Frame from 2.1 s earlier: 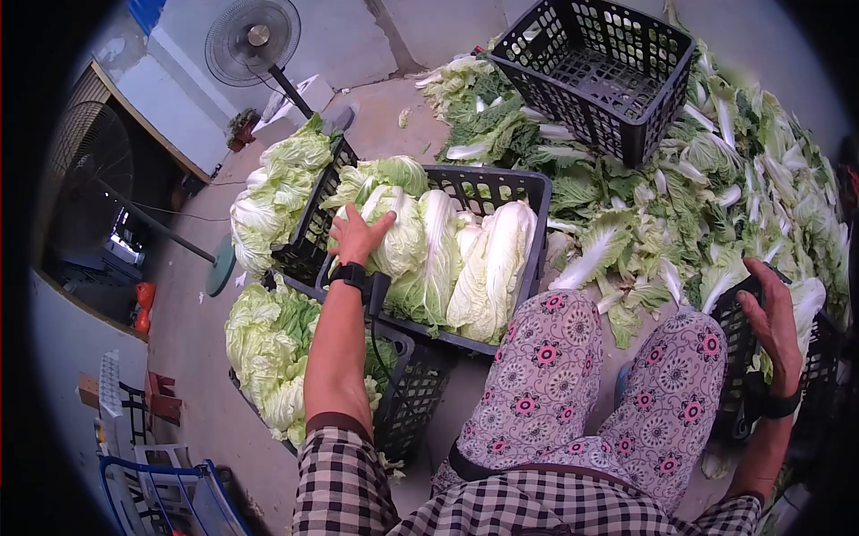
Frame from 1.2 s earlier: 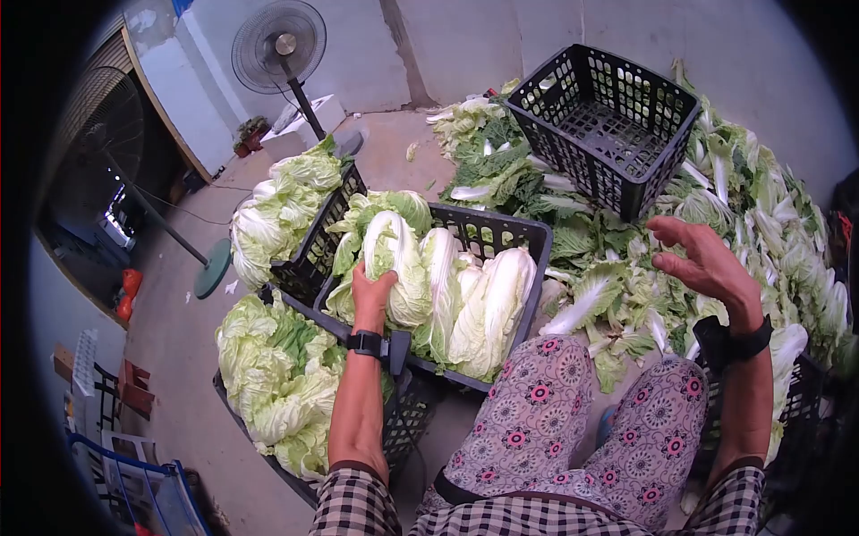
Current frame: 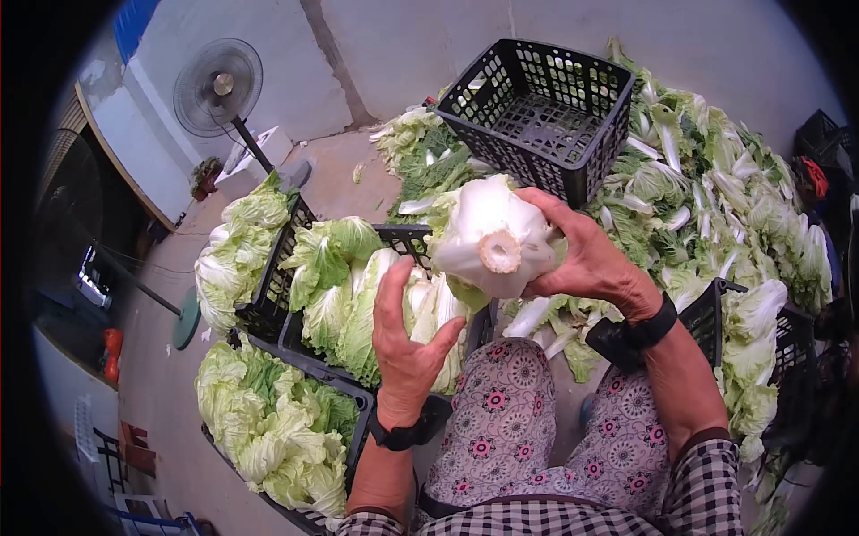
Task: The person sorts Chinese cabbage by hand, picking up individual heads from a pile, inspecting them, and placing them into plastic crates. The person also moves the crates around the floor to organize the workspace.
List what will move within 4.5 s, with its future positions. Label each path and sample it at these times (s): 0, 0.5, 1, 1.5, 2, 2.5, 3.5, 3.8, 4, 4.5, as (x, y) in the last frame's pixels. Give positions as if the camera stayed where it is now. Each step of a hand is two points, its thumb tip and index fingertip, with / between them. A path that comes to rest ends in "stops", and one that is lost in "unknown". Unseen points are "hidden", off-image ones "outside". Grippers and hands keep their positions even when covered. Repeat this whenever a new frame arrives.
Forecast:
large napa cabbage with frilly leaves: (491, 239) (469, 279) (476, 273) (481, 251) (446, 245) (468, 205) (634, 267) (630, 278) (658, 290) (751, 306)
left hand: (457, 317)/(411, 266) (461, 312)/(422, 252) (485, 316)/(433, 249) (477, 371)/(436, 268) (406, 331)/(388, 284) (402, 284)/(394, 250) (629, 378)/(593, 302) (642, 376)/(615, 318) (632, 407)/(597, 291) (498, 341)/(498, 311)
right hand: (529, 292)/(516, 197) (514, 305)/(480, 253) (539, 355)/(515, 198) (558, 304)/(531, 177) (585, 386)/(556, 196) (646, 330)/(554, 154) (702, 329)/(674, 238) (690, 350)/(670, 260) (710, 348)/(694, 277) (771, 312)/(769, 301)

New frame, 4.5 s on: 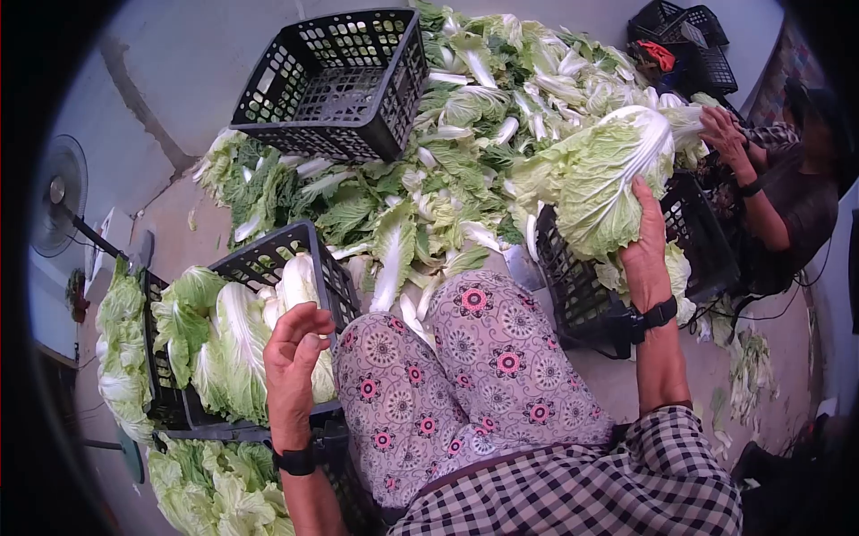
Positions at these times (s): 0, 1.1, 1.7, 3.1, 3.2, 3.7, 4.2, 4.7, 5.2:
napa cabbage with a green outer leaf: (239, 348) (247, 338) (299, 169) (361, 232) (360, 233) (435, 205) (427, 150) (548, 191) (661, 243)
left hand: (318, 335)/(313, 303) (246, 353)/(216, 340) (337, 280)/(253, 239) (346, 293)/(245, 244) (342, 294)/(247, 249) (412, 332)/(307, 201) (419, 272)/(332, 189) (534, 327)/(461, 216) (501, 345)/(480, 268)
right hand: (633, 179)/(627, 169) (470, 232)/(464, 202) (313, 207)/(301, 154) (404, 291)/(361, 217) (402, 293)/(363, 217) (490, 207)/(445, 174) (489, 313)/(451, 173) (645, 210)/(598, 151) (713, 230)/(686, 204)

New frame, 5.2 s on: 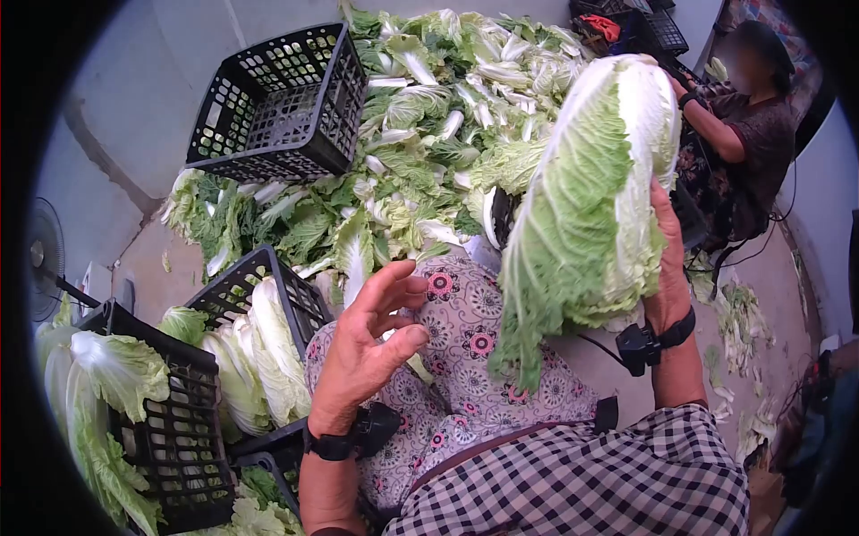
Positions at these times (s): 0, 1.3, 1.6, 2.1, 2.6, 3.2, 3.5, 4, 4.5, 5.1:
napa cabbage with a green outer leaf: (597, 208) (611, 239) (605, 246) (605, 246) hidden hidden hidden hidden hidden hidden
large pale napa cabbage: (277, 351) (277, 351) (277, 351) (288, 343) (292, 343) (177, 307) (201, 234) (282, 204) (268, 214) (268, 192)
left hand: (432, 334)/(409, 264) (302, 357)/(295, 324) (278, 353)/(266, 331) (270, 305)/(248, 307) (277, 299)/(253, 302) (159, 317)/(112, 307) (199, 300)/(118, 242) (329, 287)/(270, 240) (282, 295)/(259, 255) (264, 319)/(236, 273)
right hand: (652, 185)/(620, 164) (647, 216)/(658, 223) (653, 197)/(651, 183) (550, 230)/(548, 191) (503, 251)/(493, 216) (463, 247)/(467, 168) (395, 303)/(371, 136) (279, 289)/(306, 142) (311, 291)/(296, 182) (361, 348)/(331, 210)

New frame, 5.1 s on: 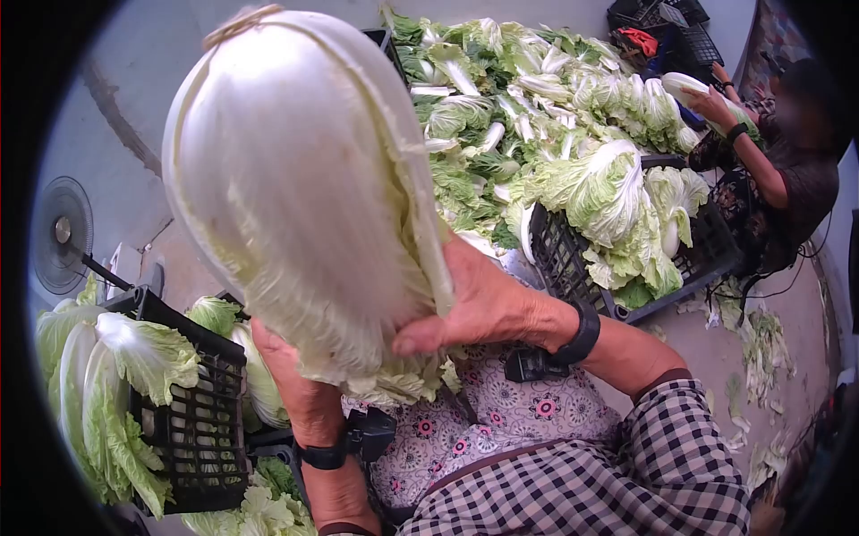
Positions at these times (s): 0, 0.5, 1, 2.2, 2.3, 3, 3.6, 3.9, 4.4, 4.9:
large pale napa cabbage: (315, 201) (403, 205) (623, 246) (631, 281) (627, 284) (645, 273) (642, 284) (651, 285) stops
left hand: (309, 325)/(280, 276) (405, 375)/(346, 275) (404, 364)/(387, 297) (403, 373)/(401, 331) (400, 374)/(398, 333) (382, 376)/(378, 336) (274, 394)/(261, 356) (125, 388)/(105, 363) unknown
right hand: (402, 359)/(379, 224) (452, 318)/(445, 224) (657, 244)/(636, 205) (661, 257)/(652, 255) (666, 256)/(655, 256) (682, 259)/(685, 248) (674, 262)/(676, 245) (695, 239)/(697, 217) (626, 243)/(620, 213) (593, 254)/(585, 225)

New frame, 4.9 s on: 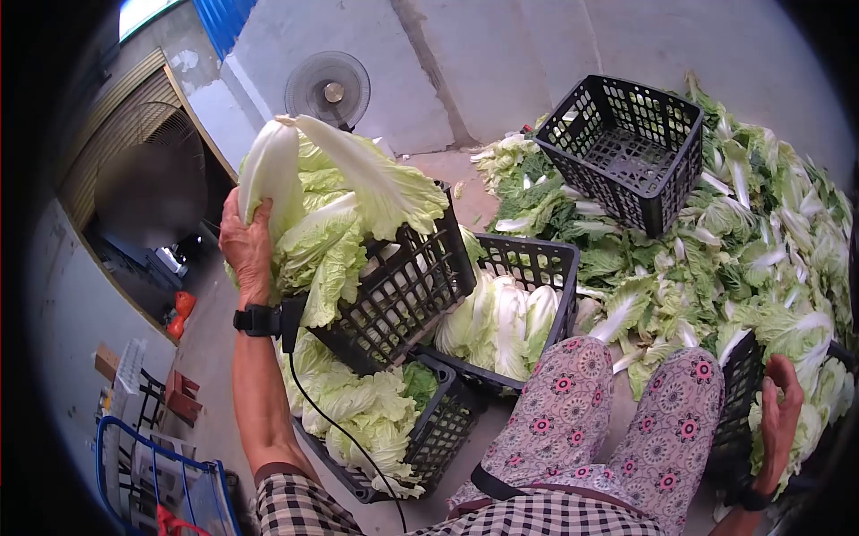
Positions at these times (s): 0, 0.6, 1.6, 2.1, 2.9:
smooth white-stemmed napa cabbage: (272, 181) (583, 234) (540, 297) (595, 343) (558, 285)
left hand: (268, 199)/(243, 185) (507, 286)/(457, 206) (520, 309)/(515, 279) (554, 364)/(557, 321) (520, 292)/(529, 268)
right hand: (770, 385)/(777, 360) (723, 394)/(717, 270) (688, 290)/(707, 227) (667, 332)/(661, 319) (684, 346)/(724, 251)

